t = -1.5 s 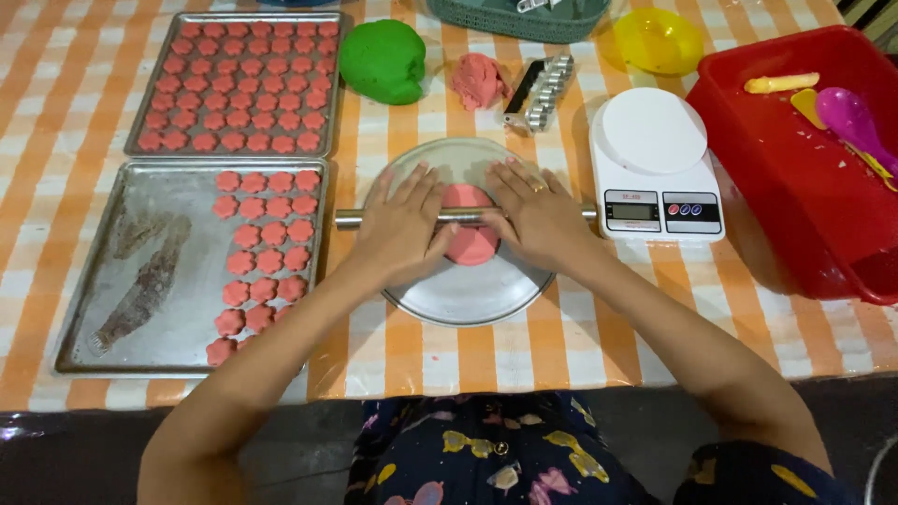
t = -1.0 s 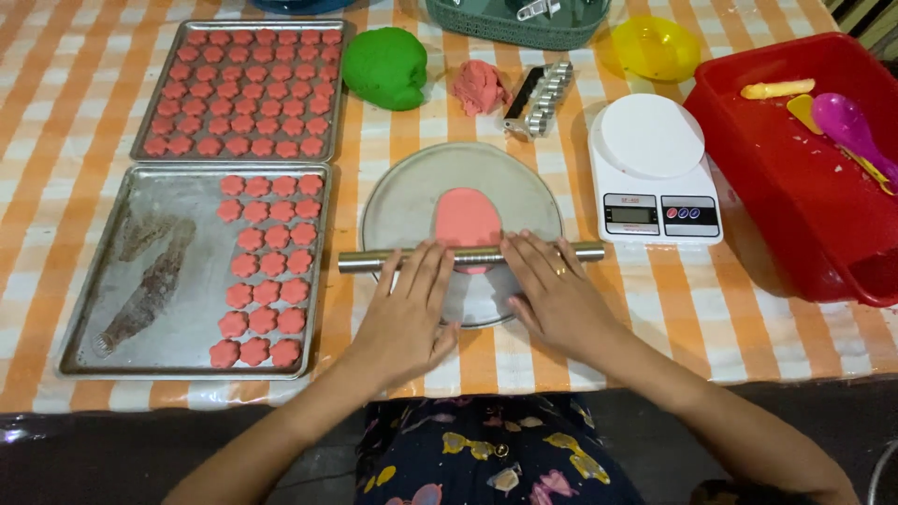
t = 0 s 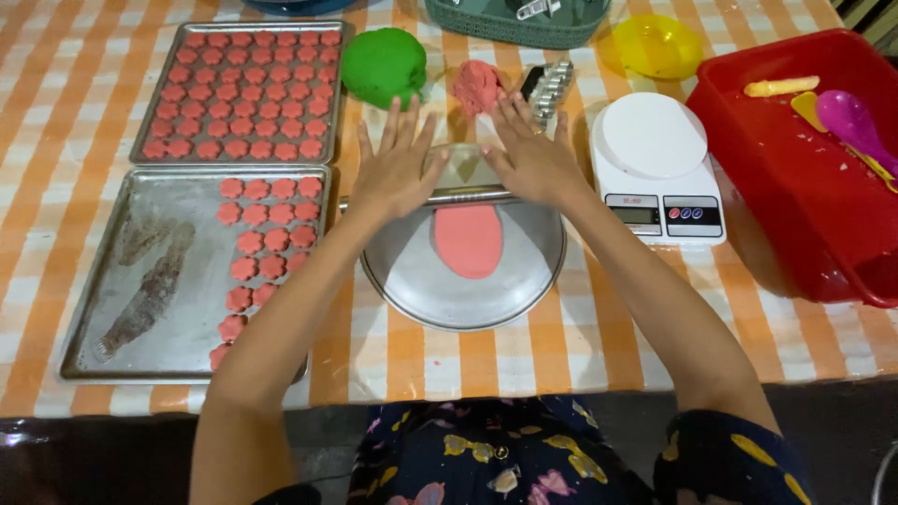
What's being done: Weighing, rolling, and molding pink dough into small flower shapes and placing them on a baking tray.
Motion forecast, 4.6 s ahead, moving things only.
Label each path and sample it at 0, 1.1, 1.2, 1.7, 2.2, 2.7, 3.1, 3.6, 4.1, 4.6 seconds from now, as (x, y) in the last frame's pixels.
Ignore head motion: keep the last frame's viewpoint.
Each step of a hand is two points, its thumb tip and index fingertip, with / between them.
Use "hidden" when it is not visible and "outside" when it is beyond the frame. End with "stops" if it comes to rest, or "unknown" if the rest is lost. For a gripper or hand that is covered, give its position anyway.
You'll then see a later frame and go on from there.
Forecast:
steel rolling pin: (466, 196) (475, 271) (474, 273) (469, 238) (469, 191) (471, 220) (472, 247) (477, 272) (471, 226) (466, 183)
left hand: (450, 147)/(434, 110) (463, 340)/(451, 273) (467, 339)/(453, 278) (457, 265)/(437, 216) (433, 137)/(425, 96) (443, 205)/(447, 170) (442, 275)/(434, 222) (452, 338)/(445, 272) (460, 222)/(436, 180) (431, 118)/(419, 90)
right hand: (483, 147)/(494, 100) (520, 321)/(511, 272) (515, 324)/(514, 274) (485, 229)/(497, 180) (482, 123)/(503, 77) (481, 206)/(485, 165) (503, 266)/(498, 219) (522, 315)/(512, 265) (484, 207)/(487, 159) (483, 111)/(488, 61)

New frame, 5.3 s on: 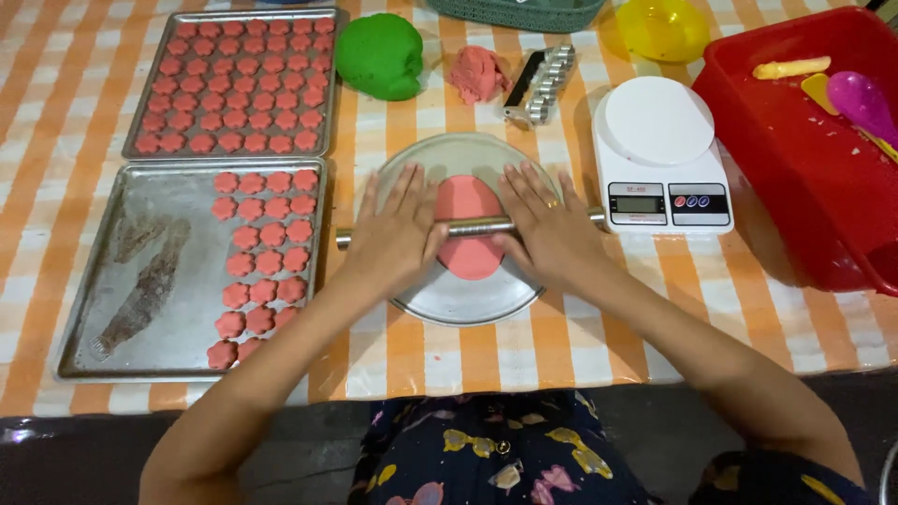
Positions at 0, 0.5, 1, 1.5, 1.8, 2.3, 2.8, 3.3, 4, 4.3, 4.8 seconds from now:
steel rolling pin: (470, 226) (475, 268) (479, 271) (825, 77) (819, 124) (810, 139) (797, 162) stops
metal multi-flower cutter with black handle: (539, 84) (539, 84) (539, 84) (539, 84) (539, 84) (539, 84) (539, 74) (561, 80) (459, 209) (454, 217) (450, 217)
flattened pink dough sheet: (469, 227) (466, 225) (444, 218) stops
left hand: (449, 226)/(435, 184) (427, 311)/(442, 265) (446, 309)/(443, 268) (469, 323)/(432, 253) (468, 320)/(433, 257) stops
right hand: (493, 241)/(498, 183) (547, 278)/(512, 260) (544, 264)/(523, 254) (845, 170)/(847, 145) (841, 188)/(833, 186) (828, 127)/(838, 167) (496, 119)/(509, 73) (588, 64)/(565, 56) (493, 271)/(490, 241) (488, 276)/(483, 248) (483, 274)/(475, 248)

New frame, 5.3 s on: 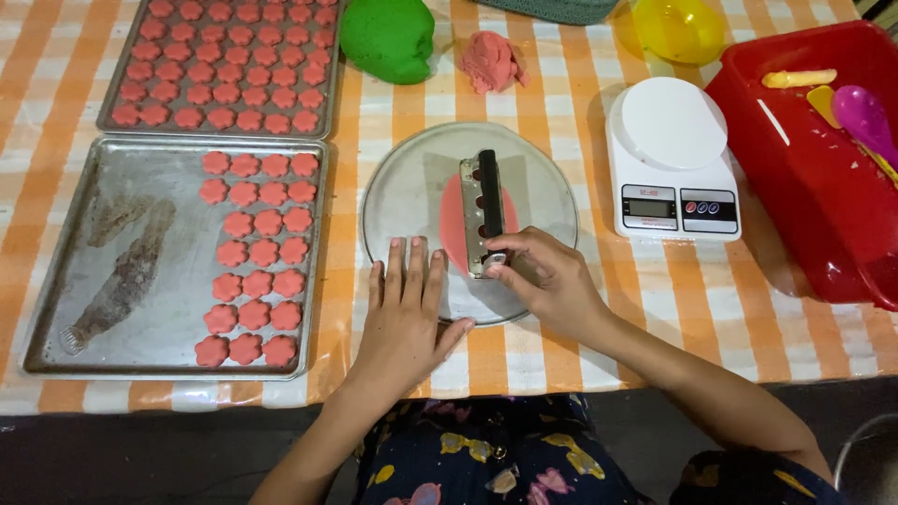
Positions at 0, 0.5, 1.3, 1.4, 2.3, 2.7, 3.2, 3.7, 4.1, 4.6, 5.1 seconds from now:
left hand: (473, 323)/(438, 256) (474, 322)/(438, 255) (538, 252)/(557, 246) (531, 236)/(544, 239) (478, 242)/(491, 268) (506, 225)/(518, 237) (502, 186)/(565, 132) (516, 180)/(574, 120) (559, 183)/(581, 127) (570, 183)/(574, 125) (574, 188)/(573, 134)
right hand: (494, 273)/(488, 245) (493, 275)/(485, 247) (422, 97)/(417, 103) (424, 115)/(418, 122) (420, 131)/(437, 149) (420, 128)/(434, 146) (636, 18)/(628, 23) (508, 268)/(496, 234) (503, 239)/(498, 205) (499, 255)/(494, 218) (507, 218)/(501, 182)

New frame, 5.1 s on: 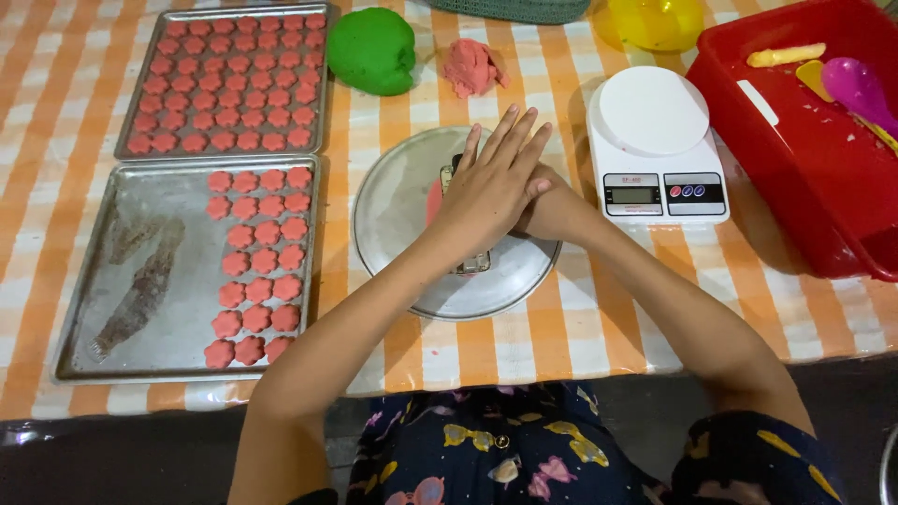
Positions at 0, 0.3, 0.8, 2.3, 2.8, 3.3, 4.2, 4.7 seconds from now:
flattened pink dough sheet: (435, 206) (435, 206) (435, 206) (435, 206) (435, 235) (433, 231) (466, 420) outside
left hand: (553, 180)/(549, 129) (553, 181)/(549, 131) (547, 178)/(535, 121) (486, 222)/(511, 211) (431, 213)/(456, 136) (423, 205)/(426, 195) (455, 376)/(499, 385) outside
right hand: (493, 215)/(486, 180) (511, 200)/(501, 178) (533, 103)/(512, 101) (471, 200)/(456, 184) (471, 192)/(444, 174) stops

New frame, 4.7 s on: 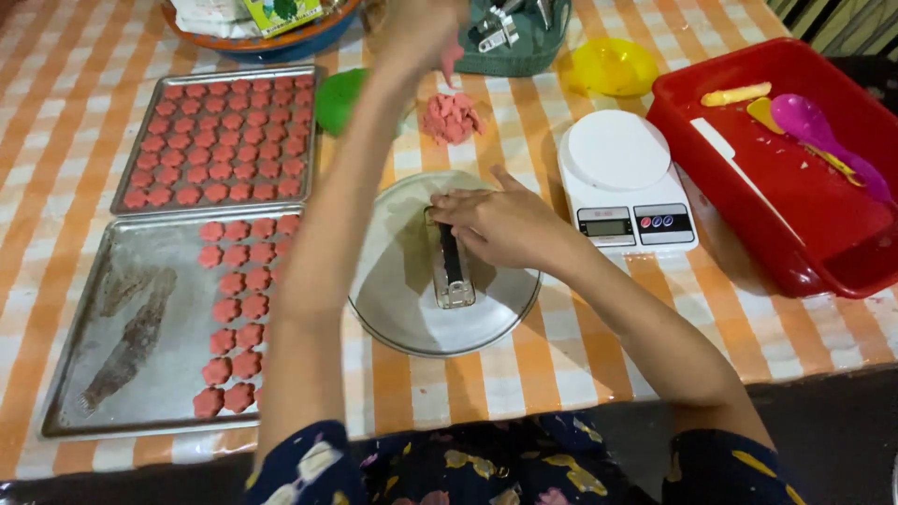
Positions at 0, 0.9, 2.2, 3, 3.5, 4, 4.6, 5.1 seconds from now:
metal multi-flower cutter with black handle: (449, 255) (451, 254) (451, 251) (451, 248) (486, 108) (522, 111) (530, 109) (534, 113)
flattened pink dough sheet: (449, 56) (450, 105) stops
left hand: (451, 33)/(469, 15) (492, 134)/(513, 134) (463, 338)/(408, 268) (463, 336)/(420, 266) stops
right hand: (461, 230)/(434, 214) (454, 225)/(440, 223) (464, 221)/(454, 151) (442, 242)/(444, 185) (494, 107)/(501, 24) (518, 97)/(526, 66) (524, 104)/(511, 92) (471, 279)/(472, 273)

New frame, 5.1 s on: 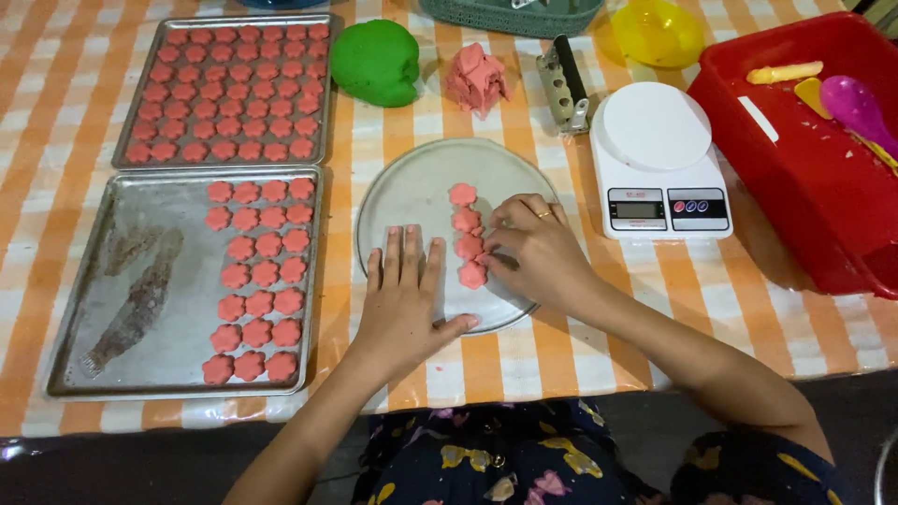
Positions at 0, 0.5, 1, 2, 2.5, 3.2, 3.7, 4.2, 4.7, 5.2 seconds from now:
pink dough flower: (463, 195) (463, 195) (463, 195) (463, 195) hidden hidden (473, 182) (218, 217) (215, 245) hidden
left hand: (477, 320)/(436, 244) (477, 321)/(437, 245) (476, 319)/(437, 244) (473, 310)/(440, 236) (465, 193)/(481, 175) (468, 193)/(473, 176) (468, 188)/(476, 187) (215, 218)/(224, 219) (215, 242)/(215, 236) (199, 242)/(194, 227)
right hand: (490, 261)/(492, 255) (493, 219)/(486, 221) (483, 229)/(482, 233) (515, 95)/(482, 74) (527, 211)/(511, 200) (524, 208)/(507, 200) (525, 209)/(505, 197) (526, 211)/(503, 194) (528, 207)/(503, 192) (530, 214)/(503, 196)

